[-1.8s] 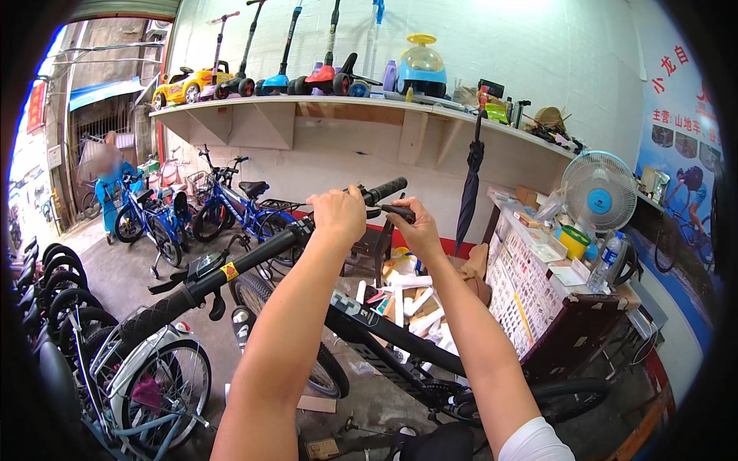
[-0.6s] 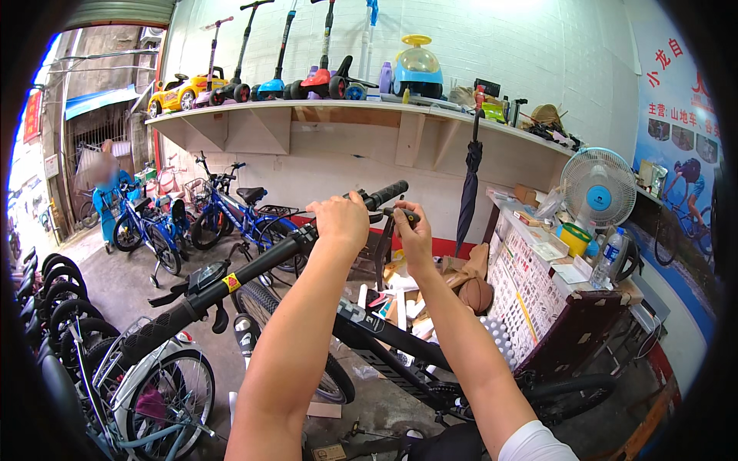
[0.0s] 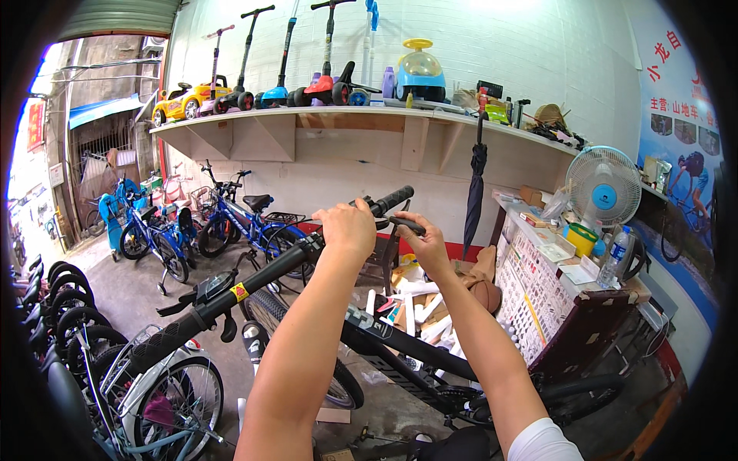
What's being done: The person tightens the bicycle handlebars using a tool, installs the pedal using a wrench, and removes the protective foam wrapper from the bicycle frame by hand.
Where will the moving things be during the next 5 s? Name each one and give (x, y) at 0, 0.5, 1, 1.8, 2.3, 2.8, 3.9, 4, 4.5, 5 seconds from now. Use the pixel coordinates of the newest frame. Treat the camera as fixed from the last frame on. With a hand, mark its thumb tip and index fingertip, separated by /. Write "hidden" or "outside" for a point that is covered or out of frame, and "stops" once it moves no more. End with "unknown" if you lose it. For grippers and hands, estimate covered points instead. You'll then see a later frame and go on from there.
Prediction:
black and yellow T-handle hex key: (406, 225) (406, 225) (402, 221) (414, 226) (419, 237) (417, 240) (402, 239) (402, 239) (468, 229) (436, 291)
left hand: (355, 225)/(352, 205) (356, 227)/(351, 209) (357, 226)/(352, 208) (353, 225)/(353, 207) (355, 228)/(356, 214) (356, 228)/(356, 216) (351, 226)/(351, 216) (349, 225)/(350, 215) (354, 226)/(352, 216) (404, 240)/(429, 214)
right hand: (398, 228)/(396, 216) (406, 232)/(399, 218) (404, 229)/(393, 217) (409, 246)/(420, 231) (404, 260)/(432, 235) (403, 257)/(431, 244) (396, 263)/(399, 256) (395, 263)/(392, 259) (443, 252)/(431, 255) (446, 303)/(445, 299)

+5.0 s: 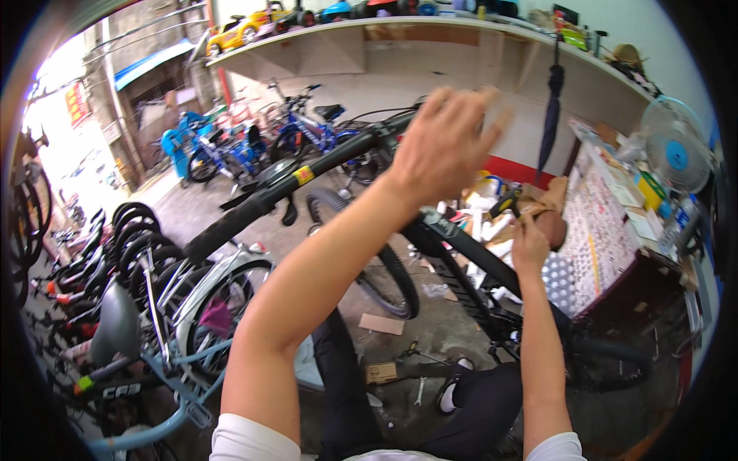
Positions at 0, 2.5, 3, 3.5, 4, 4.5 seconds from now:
black mountain bicycle: (461, 259) (510, 274) (497, 305) (488, 307) (492, 305) (477, 272)
black and yellow T-handle hex key: (507, 204) (498, 402) hidden hidden hidden hidden
right hand: (515, 220)/(515, 217) (582, 281)/(588, 279) (577, 259)/(582, 265) (579, 261)/(585, 268) (594, 263)/(602, 254) (561, 276)/(566, 282)

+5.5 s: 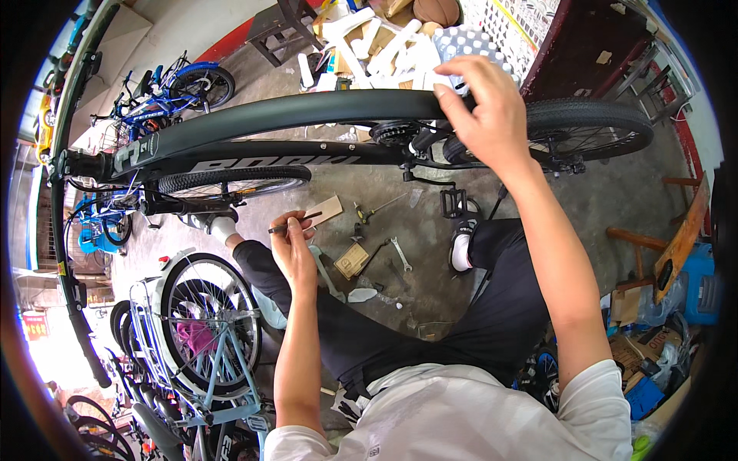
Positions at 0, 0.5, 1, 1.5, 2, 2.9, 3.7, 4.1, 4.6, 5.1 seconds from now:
black mountain bicycle: (323, 133) (335, 133) (350, 140) (346, 217) (345, 228) (343, 225) (342, 226) (349, 217) (358, 216) (366, 208)
dark steel pedal wrench: (295, 222) (290, 119) (293, 36) (316, 141) (313, 153) (286, 136) (347, 120) (372, 126) (374, 145) (380, 144)
black bicycle pedal on chainring crank: (343, 91) (343, 91) (343, 91) (343, 91) (343, 91) (321, 137) (381, 119) (398, 112) stops
left hand: (291, 219)/(295, 213) (95, 80)/(114, 52) (298, 40)/(296, 35) (305, 146)/(311, 138) (295, 153)/(292, 149) (267, 137)/(262, 138) (326, 125)/(323, 131) (344, 127)/(336, 127) (342, 152)/(329, 152) (351, 162)/(336, 160)
right hand: (441, 89)/(447, 78) (532, 77)/(544, 82) (524, 89)/(538, 96) (514, 166)/(535, 172) (498, 184)/(515, 180) (498, 181)/(517, 181) (501, 173)/(517, 178) (498, 163)/(510, 170) (495, 166)/(504, 169) (494, 173)/(507, 176)

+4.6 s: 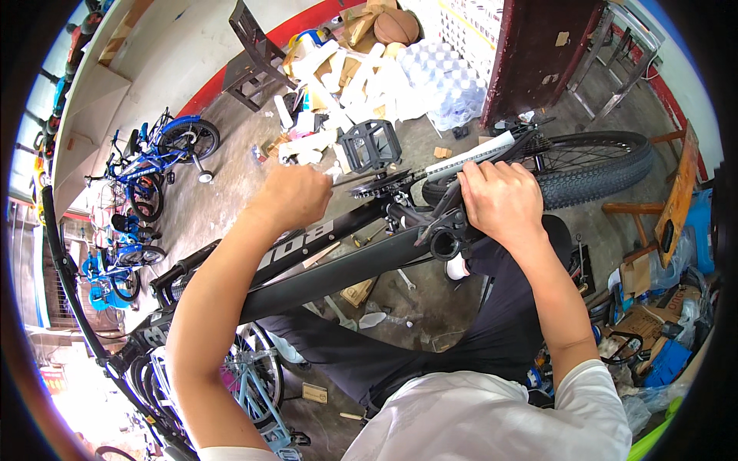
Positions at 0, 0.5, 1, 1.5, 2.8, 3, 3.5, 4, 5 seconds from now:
black mountain bicycle: (346, 248) (352, 239) (356, 243) (355, 242) (361, 233) (366, 217) (364, 200) (359, 180) (364, 181)
dark steel pedal wrench: (348, 181) (354, 181) (376, 178) (383, 183) (376, 183) (362, 168) (354, 158) (354, 147) (359, 143)
black bicycle pedal on chainring crank: (370, 145) (368, 145) (377, 143) (384, 137) (379, 141) (373, 132) (374, 123) (377, 112) (378, 107)
left hand: (324, 191)/(313, 192) (335, 198)/(321, 198) (366, 193)/(348, 194) (371, 187)/(357, 190) (367, 189)/(345, 197) (361, 177)/(341, 180) (359, 160)/(335, 165) (362, 147)/(339, 151) (367, 148)/(344, 153)
right hand: (466, 177)/(476, 178) (466, 184)/(479, 185) (418, 174)/(421, 156) (429, 226)/(430, 219) (441, 240)/(445, 214) (564, 137)/(573, 127) (588, 108)/(593, 117) (579, 85)/(578, 93) (585, 83)/(581, 91)

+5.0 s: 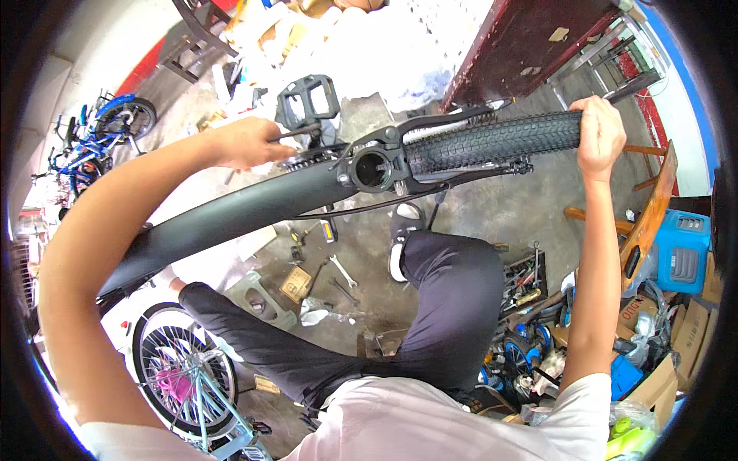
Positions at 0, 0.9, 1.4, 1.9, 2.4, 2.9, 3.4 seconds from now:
black mountain bicycle: (288, 196) (185, 233) (206, 174) (191, 169) (263, 146) (252, 207) (251, 201)
dark steel pedal wrench: (291, 135) (82, 219) hidden hidden hidden (268, 167) hidden
left hand: (293, 153)/(267, 157) (97, 251)/(84, 236) (307, 235)/(272, 171) (235, 215)/(174, 185) (200, 249)/(184, 221) (120, 327)/(102, 304) (141, 314)/(126, 322)
right hand: (587, 105)/(578, 110) (572, 89)/(566, 96) (572, 88)/(567, 92) (575, 86)/(570, 87) (582, 84)/(576, 70) (566, 123)/(581, 148) (552, 139)/(571, 155)

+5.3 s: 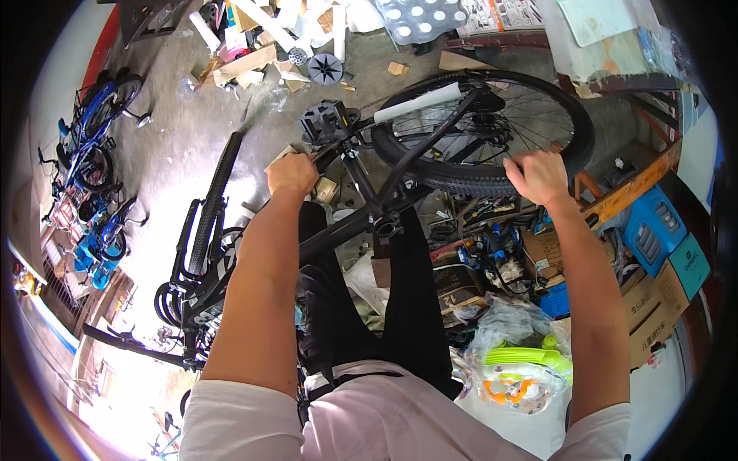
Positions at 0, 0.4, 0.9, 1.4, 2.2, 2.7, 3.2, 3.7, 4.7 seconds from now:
dark steel pedal wrench: (323, 153) (325, 153) (327, 156) (323, 155) (326, 153) (327, 167) (375, 103) (291, 124) (259, 160)
black bicycle pedal on chainring crank: (325, 121) (329, 122) (332, 122) (329, 124) (331, 119) (339, 117) (378, 75) (281, 107) (260, 136)
left hand: (308, 162)/(301, 170) (318, 156)/(306, 172) (319, 159)/(311, 171) (317, 162)/(308, 174) (321, 156)/(307, 167) (320, 141)/(337, 120) (362, 94)/(379, 77) (284, 121)/(284, 114) (259, 163)/(254, 161)
right hand: (507, 162)/(519, 171) (513, 162)/(524, 172) (519, 162)/(529, 170) (518, 165)/(526, 171) (521, 163)/(531, 171) (522, 166)/(528, 170) (528, 169)/(531, 168) (534, 168)/(534, 166) (537, 164)/(538, 163)

